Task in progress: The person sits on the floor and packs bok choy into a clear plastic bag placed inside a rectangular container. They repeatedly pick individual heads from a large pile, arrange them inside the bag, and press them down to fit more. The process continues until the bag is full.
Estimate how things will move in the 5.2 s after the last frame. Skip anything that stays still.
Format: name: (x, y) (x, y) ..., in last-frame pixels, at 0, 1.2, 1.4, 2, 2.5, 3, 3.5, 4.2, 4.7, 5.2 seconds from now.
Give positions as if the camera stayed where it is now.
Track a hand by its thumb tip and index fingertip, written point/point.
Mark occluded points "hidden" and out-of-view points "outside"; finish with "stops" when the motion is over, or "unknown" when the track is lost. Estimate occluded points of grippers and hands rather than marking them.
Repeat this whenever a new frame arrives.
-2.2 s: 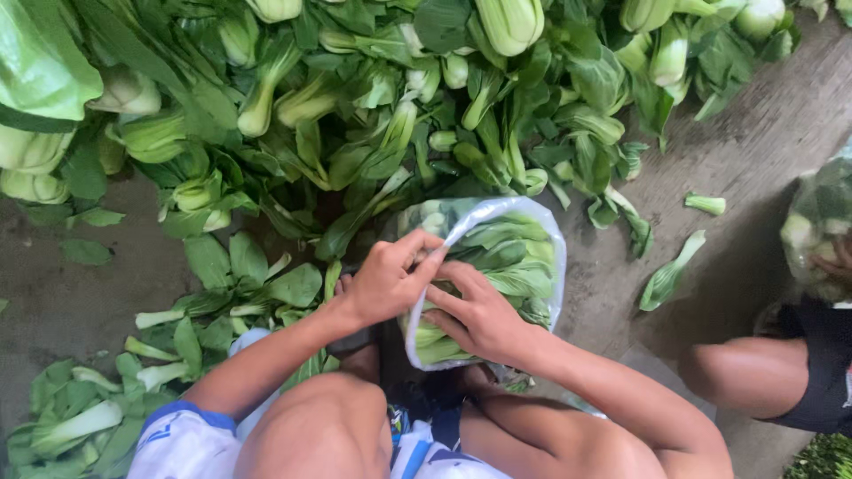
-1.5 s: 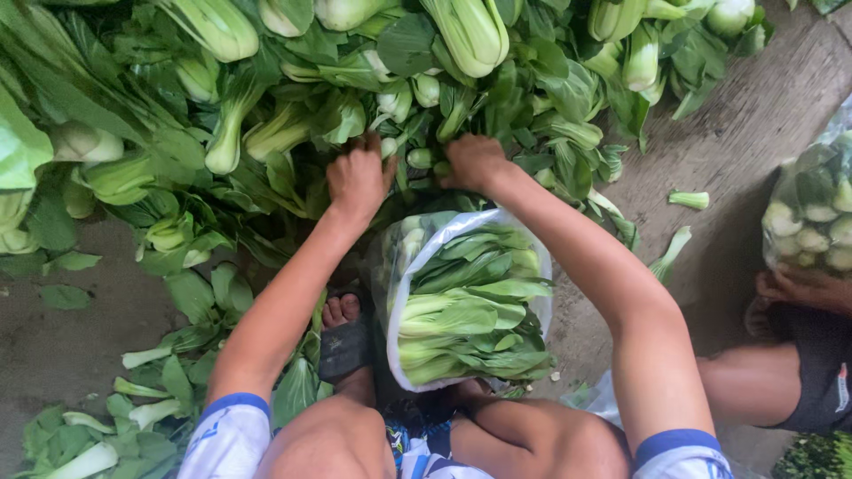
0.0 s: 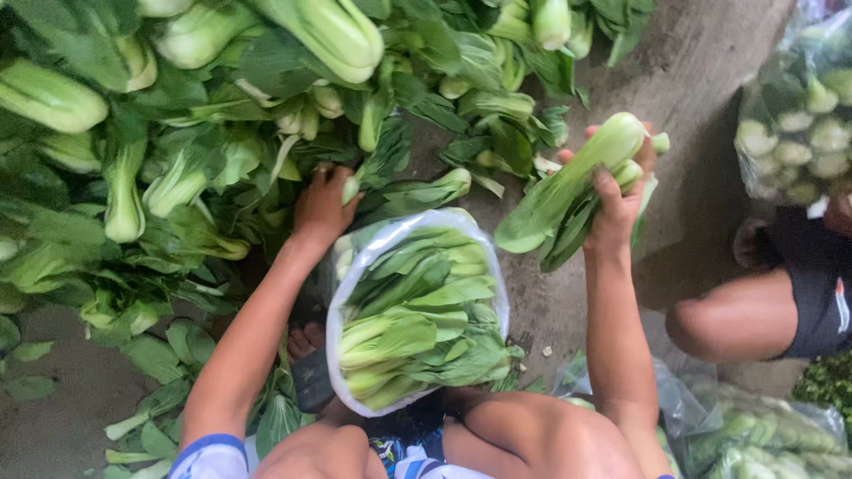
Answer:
bunch of bok choy: (592, 206) (564, 220) (601, 226) (534, 202) (594, 190) (431, 191) (474, 179) (396, 281) (431, 253) (433, 263)
pair of small bok choy heads: (370, 170) (286, 248) (263, 259) (252, 267) (260, 243) (364, 201) (453, 200) (374, 300) (380, 305) (377, 311)
large bok choy head: (572, 180) (533, 143) stops
left hand: (360, 193)/(347, 169) (294, 260)/(271, 242) (274, 271)/(251, 257) (260, 290)/(241, 253) (227, 252)/(233, 221) (326, 231)/(354, 134) (334, 255)/(392, 147) (355, 235)/(361, 233) (338, 247)/(340, 246) (336, 253)/(330, 253)
right hand: (594, 176)/(632, 133) (575, 173)/(585, 165) (621, 183)/(632, 177) (522, 209)/(542, 177) (609, 171)/(627, 124) (399, 250)/(442, 118) (431, 225)/(479, 85) (398, 320)/(363, 252) (386, 321)/(363, 264) (387, 322)/(358, 278)

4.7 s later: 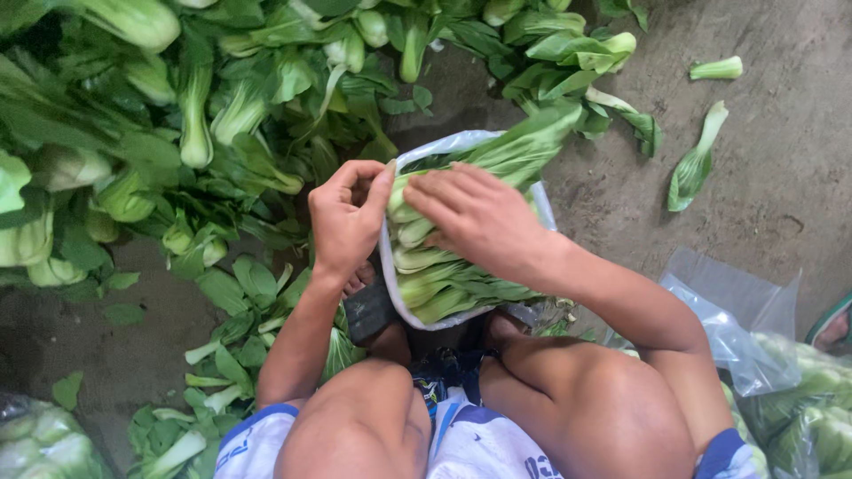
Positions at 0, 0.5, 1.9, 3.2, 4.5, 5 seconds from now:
clear plastic bag of bok choy: (463, 233) (467, 238) (471, 247) (458, 210) stops
bunch of bok choy: hidden hidden hidden (546, 98) (409, 139) (427, 19)
bunch of small bok choy: hidden hidden hidden hidden (524, 47) (578, 30)
left hand: (387, 172)/(388, 173) (385, 179)/(380, 180) (496, 168)/(491, 153) (537, 126)/(584, 35) (400, 141)/(414, 140) (450, 60)/(438, 0)
right hand: (434, 248)/(411, 185) (435, 248)/(407, 196) (535, 268)/(529, 256) (582, 100)/(572, 84) (517, 70)/(527, 15) (563, 27)/outside

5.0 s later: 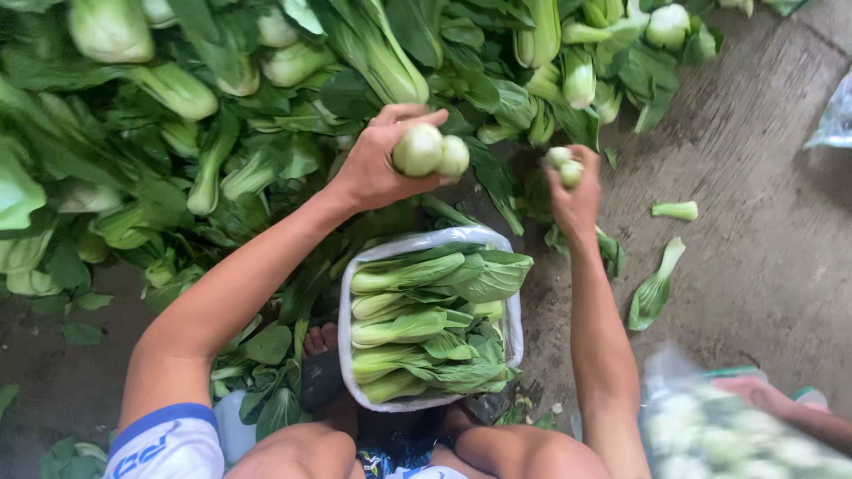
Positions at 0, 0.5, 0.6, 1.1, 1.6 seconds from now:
bunch of bok choy: (426, 150) (506, 133) (497, 134) (486, 187) (587, 224)
bunch of small bok choy: (559, 170) (547, 97) (534, 96) (504, 145) (578, 194)
left hand: (440, 184)/(437, 139) (519, 183)/(479, 69) (498, 160)/(469, 62) (485, 213)/(485, 103) (143, 225)/(172, 225)
right hand: (546, 165)/(569, 146) (550, 168)/(586, 94) (526, 176)/(579, 93) (452, 225)/(516, 115) (600, 238)/(635, 148)

